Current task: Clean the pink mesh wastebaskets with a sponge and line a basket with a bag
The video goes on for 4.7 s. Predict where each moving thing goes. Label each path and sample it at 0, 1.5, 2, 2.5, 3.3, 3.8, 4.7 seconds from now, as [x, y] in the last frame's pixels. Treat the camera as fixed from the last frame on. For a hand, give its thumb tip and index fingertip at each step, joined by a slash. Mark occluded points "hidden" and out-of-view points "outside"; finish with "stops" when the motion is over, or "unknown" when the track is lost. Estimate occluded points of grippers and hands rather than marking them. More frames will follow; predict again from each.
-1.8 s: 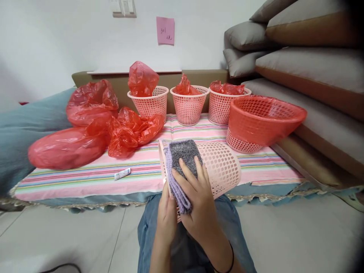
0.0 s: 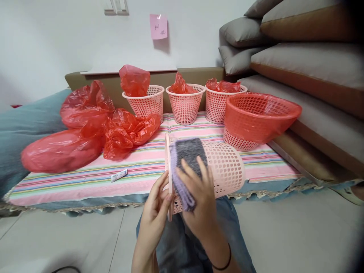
gray and purple sponge cloth: [189, 167] [238, 160] [238, 158] [237, 158] [189, 166] [240, 162] [201, 162]
left hand: [169, 193]/[165, 173] [172, 220]/[167, 191] unknown
right hand: [183, 190]/[177, 169] [227, 175]/[231, 157] [226, 174]/[230, 156] [225, 173]/[230, 156] [187, 188]/[179, 168] [227, 175]/[230, 159] [200, 183]/[198, 161]

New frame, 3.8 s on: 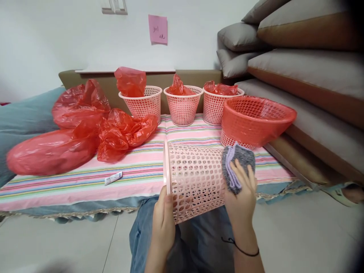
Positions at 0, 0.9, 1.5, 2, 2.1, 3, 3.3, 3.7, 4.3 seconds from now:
pink mesh wastebasket: [201, 180] [203, 177] [203, 175] [203, 176] [203, 176] [204, 175] [204, 174] [203, 176] [200, 172]
gray and purple sponge cloth: [238, 166] [199, 166] [204, 165] [229, 162] [241, 162] [240, 162] [241, 163] [185, 169] [235, 160]
left hand: [170, 192]/[179, 186] [169, 191]/[177, 183] [166, 190]/[175, 181] [168, 191]/[178, 184] [168, 191]/[175, 182] [170, 189]/[171, 173] [167, 166]/[171, 159] [167, 190]/[169, 177] [170, 189]/[171, 183]
right hand: [225, 179]/[228, 163] [197, 188]/[196, 165] [198, 187]/[196, 165] [223, 177]/[225, 161] [230, 175]/[234, 161] [231, 176]/[235, 162] [231, 176]/[234, 162] [179, 193]/[172, 173] [226, 174]/[227, 159]

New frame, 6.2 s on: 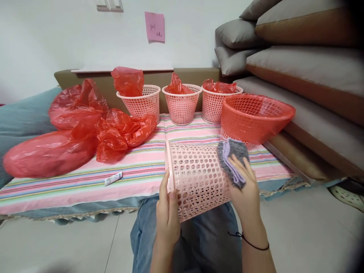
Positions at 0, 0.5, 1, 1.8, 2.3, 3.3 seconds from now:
gray and purple sponge cloth: [233, 159] [191, 165] [213, 163] [221, 163] [193, 172] [182, 169]
right hand: [227, 174]/[225, 159] [193, 188]/[184, 167] [206, 185]/[201, 166] [214, 181]/[212, 163] [195, 199]/[182, 177] [177, 193]/[169, 172]

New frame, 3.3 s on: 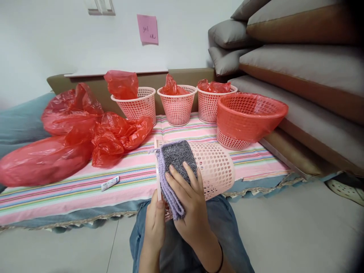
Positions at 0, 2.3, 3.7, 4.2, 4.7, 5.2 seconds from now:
pink mesh wastebasket: [193, 175] [191, 181] [198, 176] [198, 179] [201, 176] [199, 175]
gray and purple sponge cloth: [177, 172] [215, 162] [201, 163] [232, 162] [196, 168] [227, 158]
left hand: [159, 196]/[166, 181] [162, 196]/[151, 177] [166, 198]/[159, 179] [166, 180]/[163, 167] [165, 190]/[167, 177] [165, 192]/[167, 179]
right hand: [172, 196]/[164, 175] [211, 180]/[209, 163] [197, 183]/[193, 165] [224, 174]/[224, 162] [191, 191]/[186, 170] [218, 174]/[218, 159]

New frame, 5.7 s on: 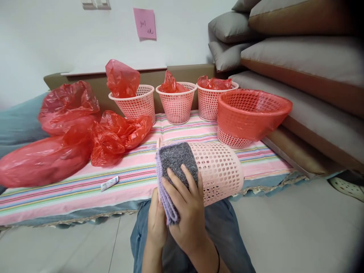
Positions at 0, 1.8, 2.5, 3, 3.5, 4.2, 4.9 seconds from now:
pink mesh wastebasket: [199, 176] [193, 173] [196, 175] [196, 182] [194, 182] [198, 178] [199, 179]
gray and purple sponge cloth: [177, 174] [202, 164] [235, 164] [236, 165] [181, 173] stops
left hand: [165, 195]/[169, 184] [160, 201]/[159, 183] [166, 195]/[164, 176] unknown
right hand: [174, 199]/[163, 180] [194, 187]/[190, 167] [230, 180]/[229, 164] [230, 177]/[231, 163] [180, 198]/[174, 176] [173, 201]/[166, 178] [177, 202]/[167, 180]

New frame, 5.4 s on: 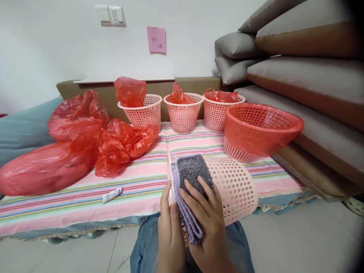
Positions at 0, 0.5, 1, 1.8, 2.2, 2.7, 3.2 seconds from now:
pink mesh wastebasket: [212, 193] [212, 194] [216, 201] [215, 199] [213, 202] [209, 190] [216, 189]
gray and purple sponge cloth: [192, 190] [214, 178] [210, 186] [193, 191] [191, 192] [187, 170] [191, 172]
left hand: [170, 203]/[167, 184] [174, 207]/[168, 187] [176, 217]/[168, 194] [171, 215]/[169, 193] [170, 214]/[169, 191] [174, 193]/[168, 176] [175, 191]/[168, 173]
right hand: [190, 217]/[180, 192] [210, 200]/[206, 180] [202, 209]/[199, 186] [182, 215]/[178, 195] [179, 216]/[176, 195] [179, 193]/[175, 176] [183, 192]/[177, 174]

